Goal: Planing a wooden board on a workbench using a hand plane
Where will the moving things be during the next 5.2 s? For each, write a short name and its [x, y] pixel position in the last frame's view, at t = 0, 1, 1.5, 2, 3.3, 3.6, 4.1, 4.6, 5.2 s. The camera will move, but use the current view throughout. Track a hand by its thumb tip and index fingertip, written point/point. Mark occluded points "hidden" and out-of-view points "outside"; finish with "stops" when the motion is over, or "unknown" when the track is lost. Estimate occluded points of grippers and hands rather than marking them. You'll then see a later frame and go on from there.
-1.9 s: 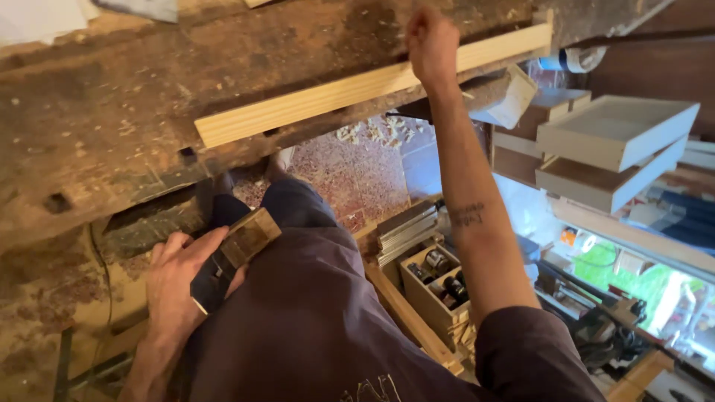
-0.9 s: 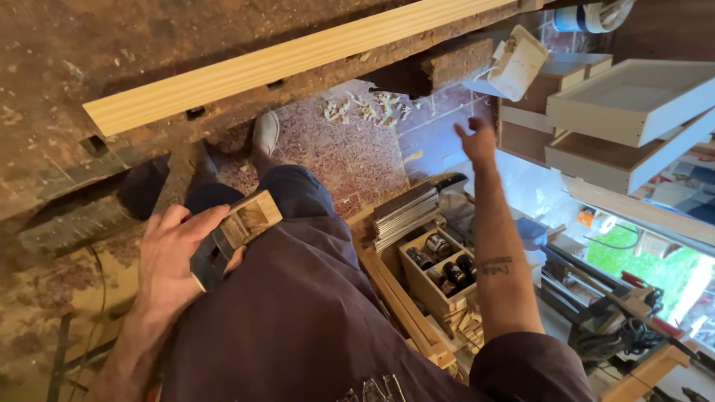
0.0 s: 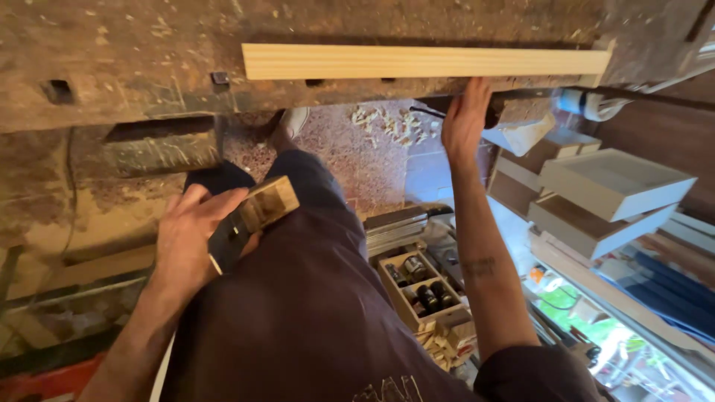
wooden hand plane with dark blade: [255, 216] [107, 186] [111, 156] [57, 93] [610, 40] [535, 67] [252, 102] [195, 10] [508, 14]
left hand: [254, 238]/[247, 194] [103, 210]/[96, 160] [112, 179]/[102, 125] [61, 116]/[65, 50] [581, 71]/[617, 21] [512, 88]/[538, 51] [251, 124]/[256, 64] [201, 38]/outside outside
right hand: [460, 99]/[475, 77] [451, 58]/[449, 73] [449, 16]/[485, 53] [259, 75]/[279, 5] [610, 41]/[660, 7] [549, 136]/[551, 135] [255, 136]/[271, 65] [186, 21]/outside [500, 35]/[512, 25]

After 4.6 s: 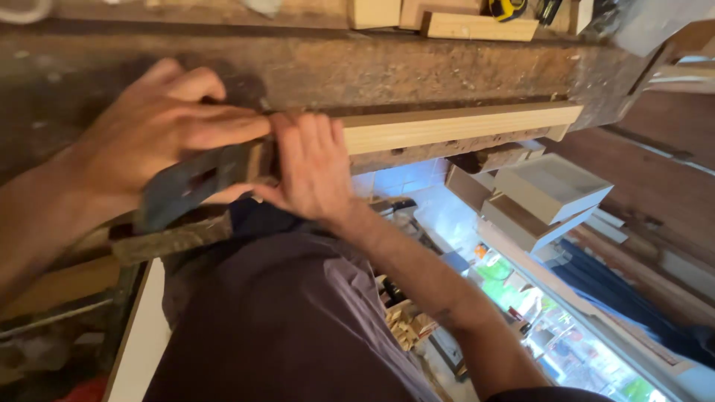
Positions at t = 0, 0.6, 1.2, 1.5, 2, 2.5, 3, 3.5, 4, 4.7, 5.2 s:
wooden hand plane with dark blade: [248, 165] [511, 114] [595, 148] [458, 205] [257, 221] [289, 151] [530, 110] [567, 119] [350, 193] [274, 154] [528, 118]
left hand: [256, 195]/[272, 131] [530, 109]/[528, 91] [578, 167]/[613, 137] [447, 225]/[463, 191] [268, 233]/[270, 183] [274, 129]/[309, 113] [570, 105]/[540, 91] [529, 141]/[586, 100] [343, 217]/[348, 175] [294, 189]/[289, 118] [533, 111]/[551, 89]
right hand: [248, 190]/[274, 116] [502, 132]/[509, 113] [558, 168]/[580, 153] [490, 212]/[492, 219] [262, 243]/[277, 169] [280, 179]/[309, 117] [516, 105]/[524, 92] [578, 149]/[566, 154] [440, 277]/[462, 254] [292, 176]/[300, 113] [507, 138]/[517, 117]

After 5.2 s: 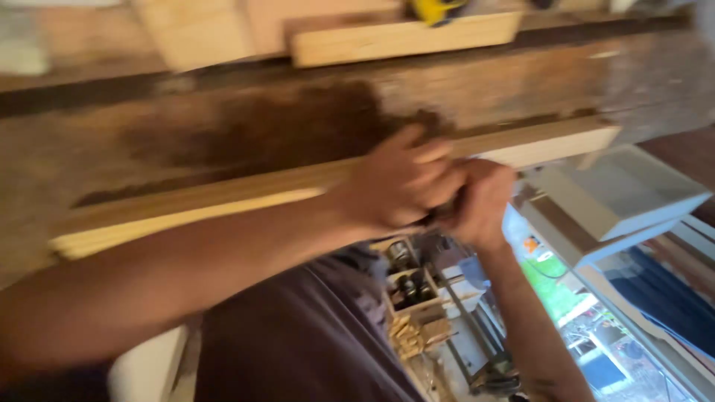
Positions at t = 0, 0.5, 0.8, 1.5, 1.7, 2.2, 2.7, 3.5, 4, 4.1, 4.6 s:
wooden hand plane with dark blade: [447, 203] [522, 253] [294, 335] outside outside [348, 203] [637, 212] [76, 380] outside [11, 278] [337, 203]
left hand: [443, 202]/[463, 178] [505, 274]/[543, 240] [291, 353]/[306, 319] outside outside [354, 172]/[354, 158] [627, 203]/[626, 192] [95, 391]/[59, 358] [1, 335]/outside [26, 310]/outside [346, 197]/[340, 167]
right hand: [427, 221]/[448, 190] [512, 258]/[565, 247] [290, 363]/[314, 290] outside outside [337, 197]/[364, 189] [631, 238]/[628, 222] outside/[105, 317] outside [27, 293]/[27, 226] [347, 211]/[355, 194]

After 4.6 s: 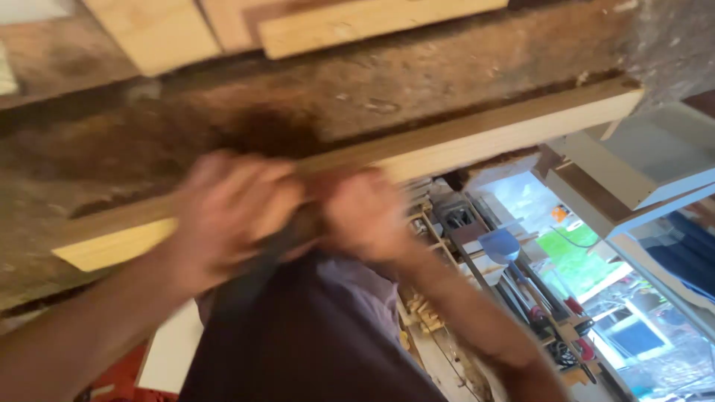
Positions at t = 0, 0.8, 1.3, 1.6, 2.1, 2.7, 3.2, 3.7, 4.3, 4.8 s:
wooden hand plane with dark blade: [304, 221] [475, 272] [89, 392] outside [34, 310] [550, 162] [348, 270] [47, 356] outside outside
left hand: [301, 223]/[293, 191] [457, 280]/[453, 269] outside/[51, 382] [36, 378]/outside outside [533, 170]/[561, 122] [318, 273]/[320, 259] [64, 373]/outside outside outside
right hand: [324, 222]/[332, 203] [455, 269]/[472, 248] [369, 311]/[399, 277] [32, 399]/[28, 321] [94, 314]/[84, 256] [552, 147]/[577, 119] [408, 295]/[412, 291] [218, 287]/[194, 265] outside outside/[35, 245]

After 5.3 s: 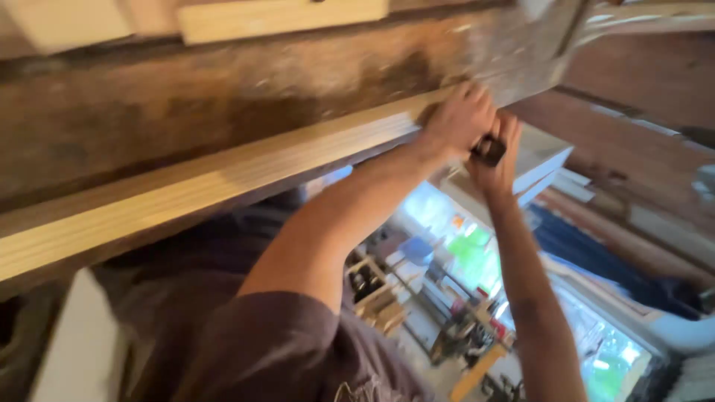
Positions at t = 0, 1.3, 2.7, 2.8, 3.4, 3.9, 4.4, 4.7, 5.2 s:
wooden hand plane with dark blade: [487, 147] outside [423, 231] [371, 237] outside outside [196, 201] [474, 109] [434, 188]
left hand: [489, 125]/[486, 116] outside [403, 235]/[417, 208] [346, 262]/[362, 228] outside outside [206, 210]/[171, 176] [482, 86]/[478, 79] [426, 201]/[421, 181]
right hand: [457, 201]/[476, 177] outside [410, 229]/[430, 208] [371, 248]/[377, 242] [180, 335]/[190, 292] outside [199, 228]/[215, 164] [454, 122]/[471, 99] [426, 206]/[435, 181]

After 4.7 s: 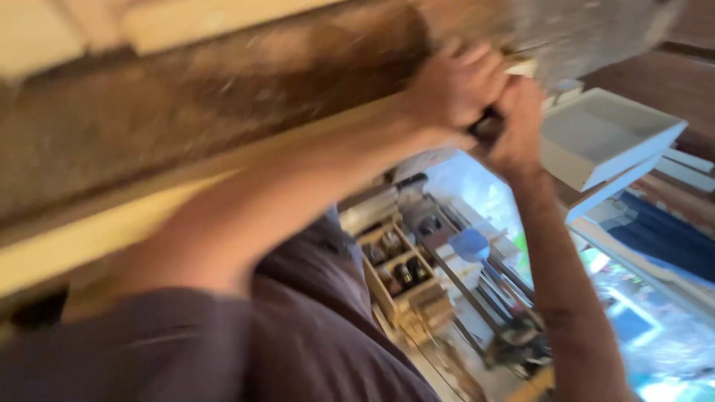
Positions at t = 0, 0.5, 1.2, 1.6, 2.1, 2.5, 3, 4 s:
wooden hand plane with dark blade: [487, 123] [420, 231] outside outside outside [433, 103] [470, 138] [263, 192]
pale wood shaving strip: hidden hidden hidden hidden hidden [422, 157] [526, 206] hidden
left hand: [496, 93]/[491, 84] [414, 242]/[400, 224] outside outside outside [440, 86]/[428, 65] [458, 169]/[454, 127] [293, 189]/[274, 145]
right hand: [459, 141]/[487, 107] [413, 250]/[426, 220] [102, 375]/[78, 341] outside outside [433, 100]/[446, 64] [528, 211]/[541, 205] [280, 168]/[283, 165]

